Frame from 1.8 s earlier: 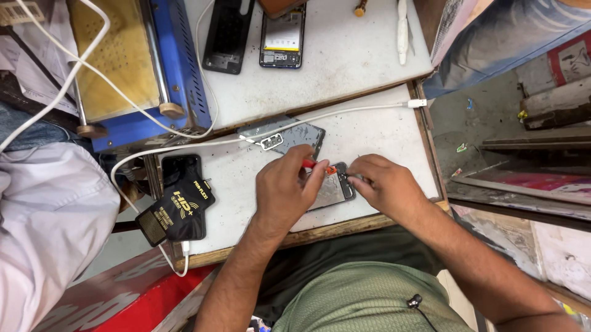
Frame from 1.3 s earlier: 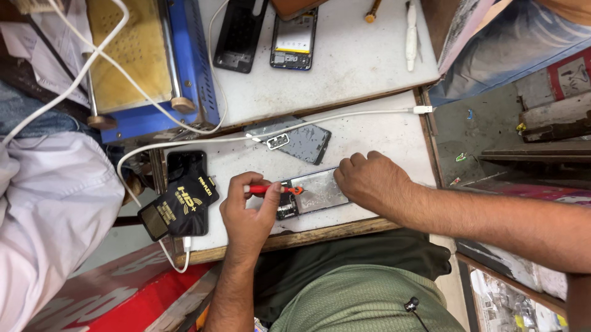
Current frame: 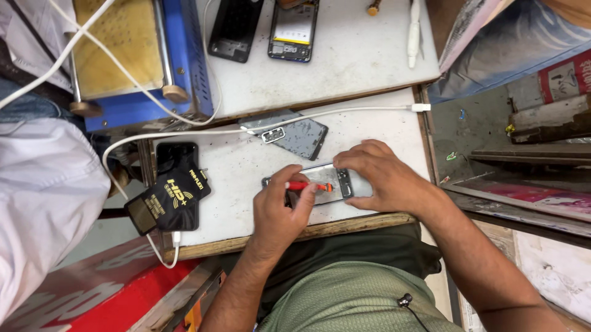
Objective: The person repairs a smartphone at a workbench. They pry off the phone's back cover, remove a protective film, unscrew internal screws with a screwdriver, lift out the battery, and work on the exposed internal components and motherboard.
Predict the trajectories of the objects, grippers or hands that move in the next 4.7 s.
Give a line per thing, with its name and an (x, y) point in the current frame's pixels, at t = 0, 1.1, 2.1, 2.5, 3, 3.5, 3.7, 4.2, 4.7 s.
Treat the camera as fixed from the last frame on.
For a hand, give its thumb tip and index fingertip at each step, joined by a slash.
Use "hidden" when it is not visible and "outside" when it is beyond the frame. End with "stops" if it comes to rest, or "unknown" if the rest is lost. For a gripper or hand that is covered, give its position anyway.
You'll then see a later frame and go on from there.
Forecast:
red precision screwdriver: (305, 186) (331, 172) hidden hidden hidden (314, 168) (305, 169) (275, 194) (285, 195)
smartphone body with screen and battery: (309, 187) (299, 187) (273, 187) (273, 187) (273, 187) (273, 187) (308, 180) stops
phone midframe with silver plate: (312, 184) (299, 187) (273, 187) (273, 187) (273, 187) (273, 187) (308, 180) stops
left hand: (313, 185)/(297, 166) (341, 176)/(336, 153) (346, 182)/(363, 161) (348, 176)/(351, 159) (350, 174)/(353, 160) (330, 167)/(313, 153) (319, 167)/(303, 153) (285, 189)/(266, 179) (294, 190)/(274, 180)
right hand: (348, 203)/(336, 164) (345, 196)/(333, 152) (356, 180)/(347, 139) (360, 179)/(348, 140) (360, 175)/(347, 136) (352, 177)/(348, 136) (347, 181)/(335, 148) (354, 184)/(329, 171) (324, 144)/(318, 127)

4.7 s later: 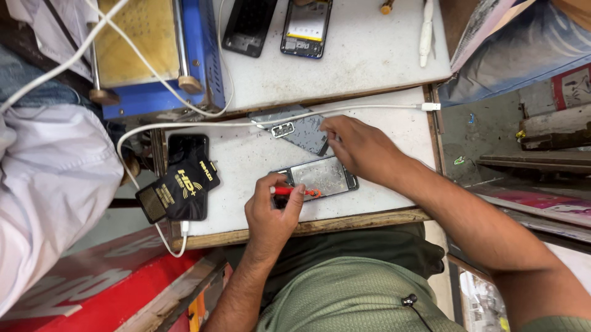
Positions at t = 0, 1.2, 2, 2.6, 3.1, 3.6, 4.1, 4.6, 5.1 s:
red precision screwdriver: (292, 191) (324, 186) hidden hidden hidden hidden hidden (331, 178) (241, 194)
left hand: (301, 187)/(282, 176) (331, 189)/(319, 174) (352, 199)/(368, 188) (364, 199)/(378, 186) (359, 190)/(374, 182) (355, 191)/(365, 178) (357, 185)/(374, 173) (342, 180)/(332, 166) (248, 190)/(228, 186)
right hand: (332, 143)/(327, 126) (361, 176)/(339, 149) (362, 190)/(341, 155) (359, 203)/(340, 153) (365, 194)/(344, 149) (366, 193)/(363, 155) (362, 195)/(367, 154) (358, 194)/(361, 186) (372, 198)/(367, 187)

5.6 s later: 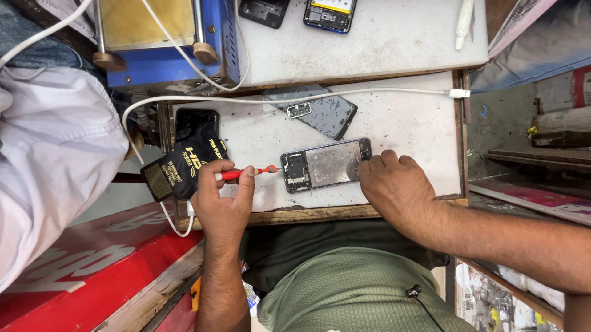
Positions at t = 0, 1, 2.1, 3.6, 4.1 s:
red precision screwdriver: (245, 172) (246, 158) (243, 153) stops
smartphone body with screen and battery: (326, 165) (327, 163) (333, 172) (314, 147) (362, 177)
phone midframe with silver plate: (326, 165) (327, 163) (333, 172) hidden (357, 177)
left hand: (250, 168)/(231, 166) (259, 165)/(224, 141) (321, 201)/(303, 162) (348, 169)/(296, 123) (343, 160)/(348, 144)
right hand: (384, 184)/(381, 175) (387, 186)/(385, 176) (346, 127)/(335, 117) (361, 187)/(357, 160) (377, 135)/(356, 131)

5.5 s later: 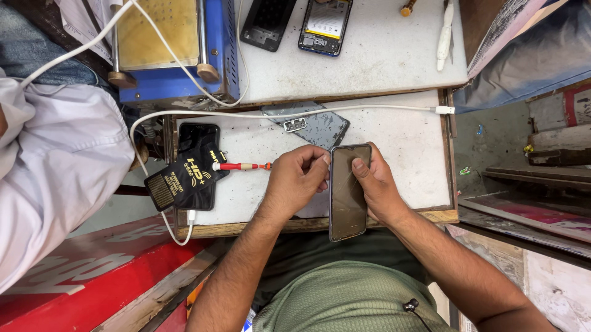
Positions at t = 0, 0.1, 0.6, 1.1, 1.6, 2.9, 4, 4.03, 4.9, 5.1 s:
smartphone body with screen and battery: (350, 193) (349, 192) (358, 181) (358, 173) (368, 160) (302, 158) (311, 160) (313, 160) (330, 173) (330, 175)
black SIM tray with red memory card: hidden hidden (332, 148) (331, 140) (317, 131) stops
left hand: (328, 158)/(331, 162) (326, 158)/(329, 161) (327, 148)/(330, 152) (318, 142)/(323, 137) (331, 170)/(325, 154) (318, 161)/(280, 126) (337, 168)/(298, 132) (339, 169)/(299, 132) (338, 188)/(312, 140) (330, 188)/(318, 144)
right hand: (357, 160)/(347, 153) (354, 159)/(346, 151) (358, 148)/(355, 141) (360, 140)/(355, 137) (398, 142)/(386, 126) (342, 198)/(325, 172) (342, 184)/(337, 158) (343, 182)/(339, 155) (364, 177)/(354, 166) (365, 181)/(354, 169)

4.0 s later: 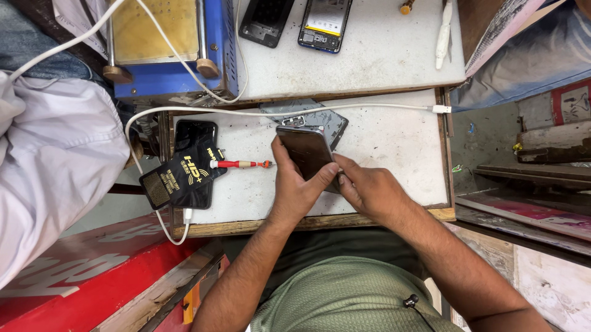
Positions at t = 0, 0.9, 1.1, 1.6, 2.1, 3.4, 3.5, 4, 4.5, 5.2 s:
smartphone body with screen and battery: (309, 159) (326, 171) (326, 173) (322, 174) (317, 179) (317, 172) (305, 167) (325, 161) (332, 166) (320, 164)
phone midframe with silver plate: hidden hidden hidden hidden (317, 170) hidden hidden hidden hidden (323, 152)
left hand: (335, 167)/(295, 130) (335, 186)/(310, 138) (327, 186)/(315, 142) (317, 187)/(338, 152) (288, 164)/(260, 138) (326, 173)/(318, 145) (315, 165)/(284, 138) (346, 188)/(294, 139) (338, 188)/(302, 144) (301, 177)/(301, 144)
right hand: (339, 180)/(335, 153) (361, 175)/(351, 164) (362, 179)/(350, 167) (361, 182)/(346, 160) (360, 175)/(352, 167) (330, 183)/(321, 166) (331, 173)/(321, 154) (353, 165)/(350, 142) (367, 163)/(360, 154) (363, 172)/(351, 160)

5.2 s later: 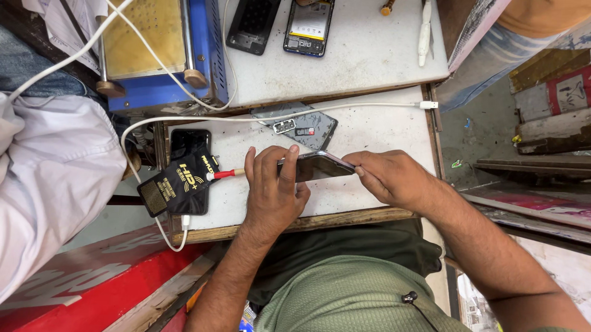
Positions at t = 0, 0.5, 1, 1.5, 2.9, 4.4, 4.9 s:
smartphone body with screen and battery: (314, 167) (314, 171) (313, 168) (317, 177) (315, 180) stops
phone midframe with silver plate: (316, 155) (314, 162) (313, 159) (313, 169) (323, 126) stops
left hand: (297, 181)/(293, 148) (300, 182)/(305, 156) (306, 172)/(322, 154) (306, 187)/(309, 172) (238, 169)/(233, 155) (340, 188)/(333, 183) (338, 192)/(334, 184)
right hand: (357, 172)/(344, 161) (356, 176)/(342, 162) (356, 165)/(342, 153) (367, 174)/(350, 163) (358, 160)/(359, 121) unknown

